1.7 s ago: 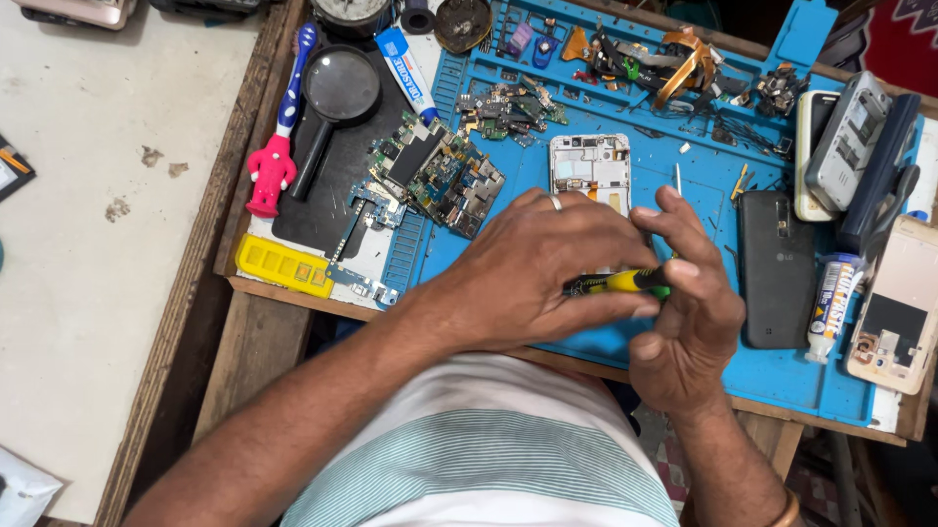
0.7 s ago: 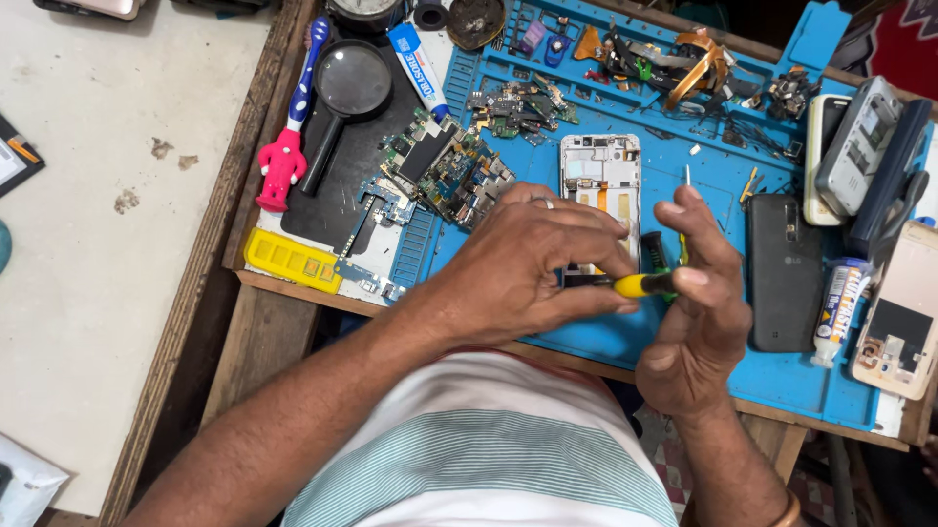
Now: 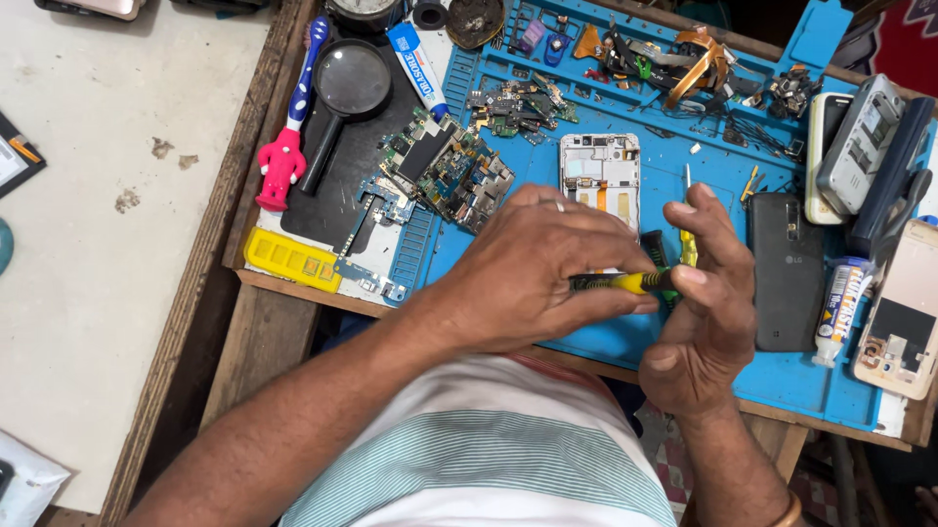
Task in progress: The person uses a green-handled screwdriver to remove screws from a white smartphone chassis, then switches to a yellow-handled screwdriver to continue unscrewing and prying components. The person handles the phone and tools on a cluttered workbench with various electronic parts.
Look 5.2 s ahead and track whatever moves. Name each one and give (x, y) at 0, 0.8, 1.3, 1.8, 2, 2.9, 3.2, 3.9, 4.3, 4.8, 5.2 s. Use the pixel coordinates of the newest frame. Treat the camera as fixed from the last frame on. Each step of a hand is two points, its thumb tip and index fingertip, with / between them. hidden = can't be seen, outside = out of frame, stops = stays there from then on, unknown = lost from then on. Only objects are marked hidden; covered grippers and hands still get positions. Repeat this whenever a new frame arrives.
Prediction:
yellow and black screwdriver: (630, 281) (623, 281) (706, 233) (684, 231) (689, 230) (633, 293) (642, 274) (628, 277) (629, 267) (633, 279) (610, 295)
left hand: (656, 322)/(655, 274) (657, 311)/(614, 269) (554, 302)/(570, 270) (554, 307)/(550, 295) (547, 305)/(540, 293) (556, 307)/(562, 277) (554, 306)/(560, 276) (549, 309)/(558, 277) (552, 291)/(576, 254) (644, 310)/(624, 269) (640, 317)/(614, 279)
right hand: (658, 358)/(683, 274) (610, 324)/(668, 274) (701, 234)/(779, 200) (683, 232)/(756, 197) (686, 235)/(761, 198) (624, 310)/(694, 283) (622, 280)/(711, 260) (602, 293)/(686, 265) (614, 302)/(689, 249) (700, 317)/(688, 265) (650, 336)/(646, 284)

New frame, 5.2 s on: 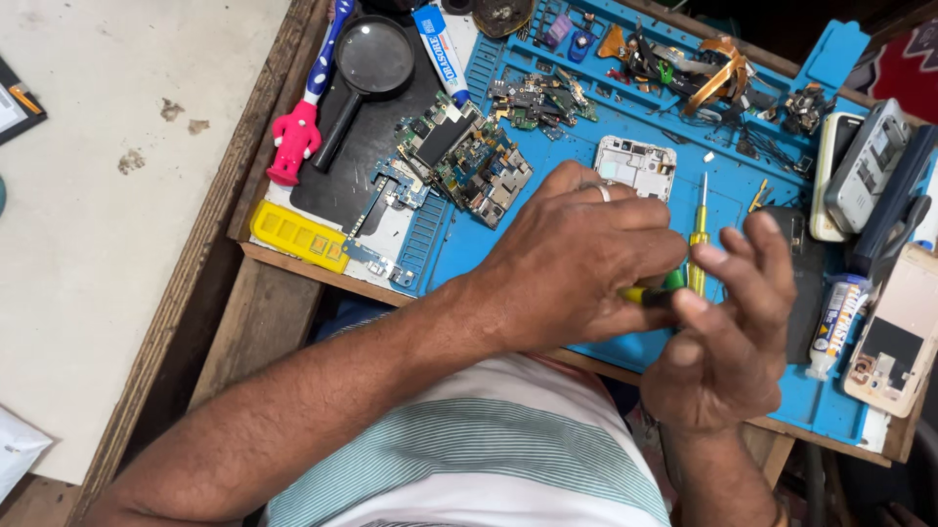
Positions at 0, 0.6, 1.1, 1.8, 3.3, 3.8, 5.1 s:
yellow and black screwdriver: (640, 296) (636, 294) (659, 293) (660, 297) (694, 216) (687, 235) (687, 238)
left hand: (668, 320)/(643, 279) (657, 348)/(681, 277) (669, 335)/(672, 297) (673, 333)/(684, 289) (578, 300)/(575, 253) (580, 298)/(589, 249) (577, 300)/(594, 233)
right hand: (685, 343)/(680, 288) (679, 354)/(681, 294) (697, 352)/(700, 285) (696, 329)/(719, 299) (634, 244)/(774, 186) (626, 257)/(768, 212) (636, 254)/(763, 217)

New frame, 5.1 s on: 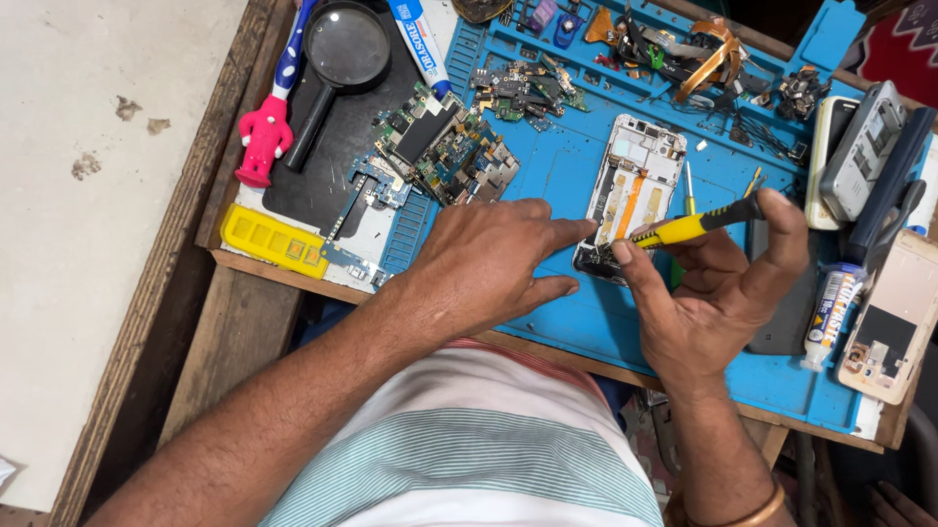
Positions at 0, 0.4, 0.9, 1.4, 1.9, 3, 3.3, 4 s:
yellow and black screwdriver: (680, 230) (667, 240) (669, 245) (671, 234) (660, 251) (670, 238) (680, 226) (675, 241)
right hand: (628, 247)/(756, 209) (627, 262)/(740, 215) (624, 260)/(742, 222) (625, 252)/(753, 209) (625, 263)/(740, 224) (616, 253)/(749, 213) (630, 256)/(759, 187) (624, 255)/(747, 215)

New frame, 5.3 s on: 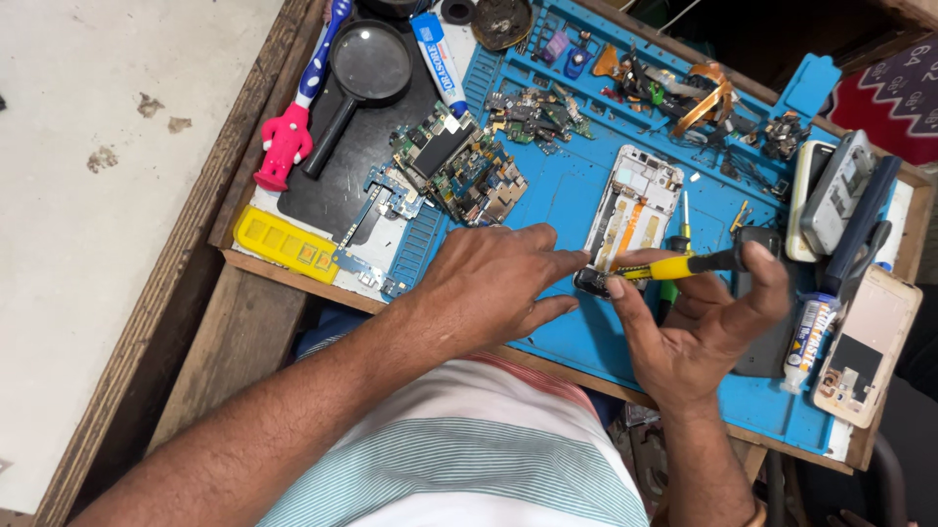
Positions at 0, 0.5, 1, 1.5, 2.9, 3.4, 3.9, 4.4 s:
yellow and black screwdriver: (670, 268) (666, 267) (671, 260) (667, 289) hidden hidden (709, 294) (680, 274)
left hand: (566, 311)/(580, 260) (569, 310)/(583, 259) (571, 302)/(590, 252) (666, 325)/(678, 287) (630, 307)/(626, 276) (606, 314)/(625, 260) (701, 327)/(700, 288) (705, 306)/(674, 262)
right hand: (621, 277)/(740, 251) (620, 277)/(741, 243) (631, 280)/(740, 242) (711, 330)/(734, 294) (646, 326)/(689, 303) (639, 332)/(685, 303) (751, 339)/(753, 281) (721, 319)/(740, 266)

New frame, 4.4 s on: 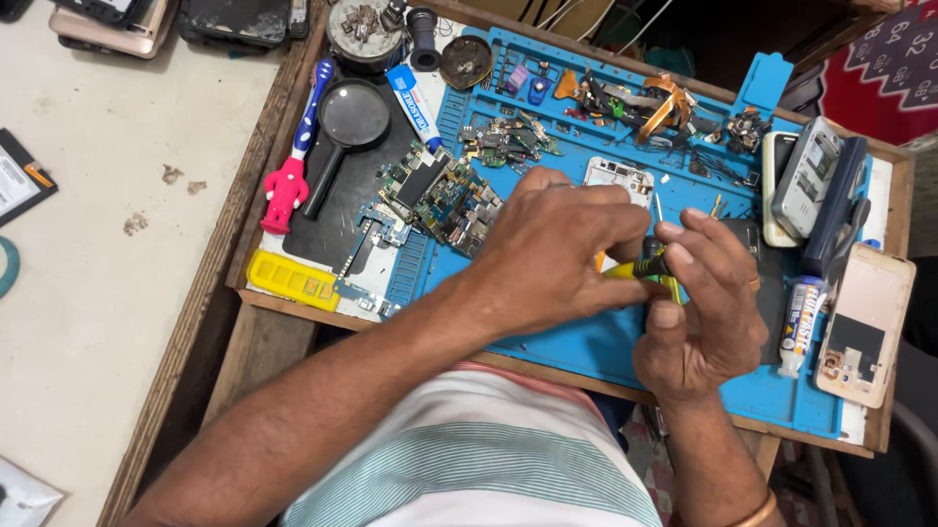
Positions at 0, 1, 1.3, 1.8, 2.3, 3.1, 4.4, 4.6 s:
yellow and black screwdriver: (626, 271) (657, 237) (665, 236) (701, 228) (714, 234) (668, 249) (618, 281) (618, 279)
left hand: (656, 299)/(623, 261) (540, 320)/(525, 298) (544, 315)/(541, 275) (567, 325)/(571, 269) (597, 306)/(580, 299) (560, 323)/(548, 284) (624, 313)/(629, 277) (625, 308)/(618, 270)
right hand: (660, 307)/(675, 257) (621, 254)/(718, 208) (629, 254)/(725, 202) (672, 248)/(786, 195) (668, 251)/(792, 199) (631, 259)/(739, 218) (657, 307)/(661, 273) (655, 301)/(660, 267)

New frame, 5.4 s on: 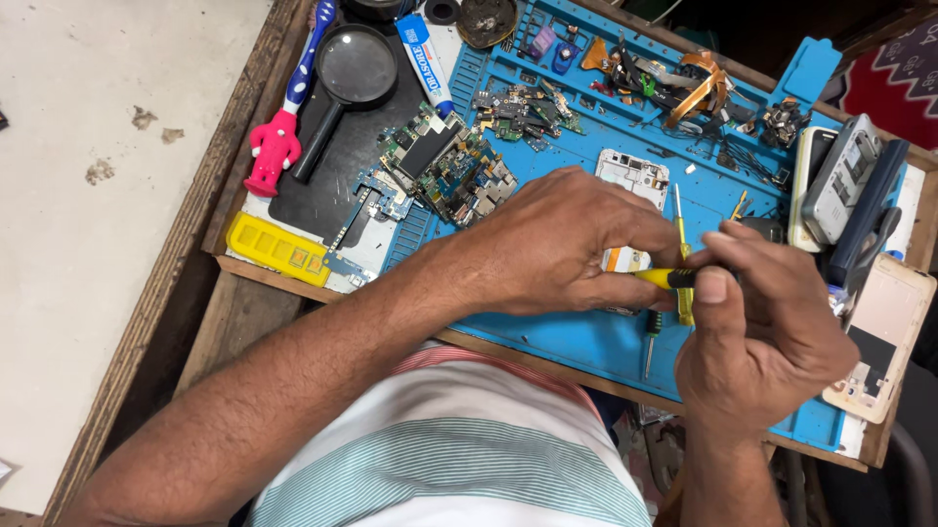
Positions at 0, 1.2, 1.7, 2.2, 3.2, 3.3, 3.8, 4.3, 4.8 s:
yellow and black screwdriver: (657, 278) (633, 296) (685, 302) (678, 270) (656, 264) (655, 264) (651, 273) (646, 265) (671, 248)
left hand: (661, 307)/(669, 267) (655, 326)/(658, 287) (675, 335)/(693, 287) (684, 302)/(691, 259) (662, 290)/(658, 242) (670, 307)/(683, 247) (666, 312)/(653, 266) (672, 302)/(639, 249) (551, 308)/(532, 282)
right hand: (713, 268)/(715, 258) (672, 285)/(646, 268) (732, 297)/(691, 280) (737, 263)/(687, 258) (728, 267)/(684, 258) (729, 268)/(690, 262) (715, 288)/(678, 269) (708, 281)/(677, 251) (638, 250)/(721, 211)

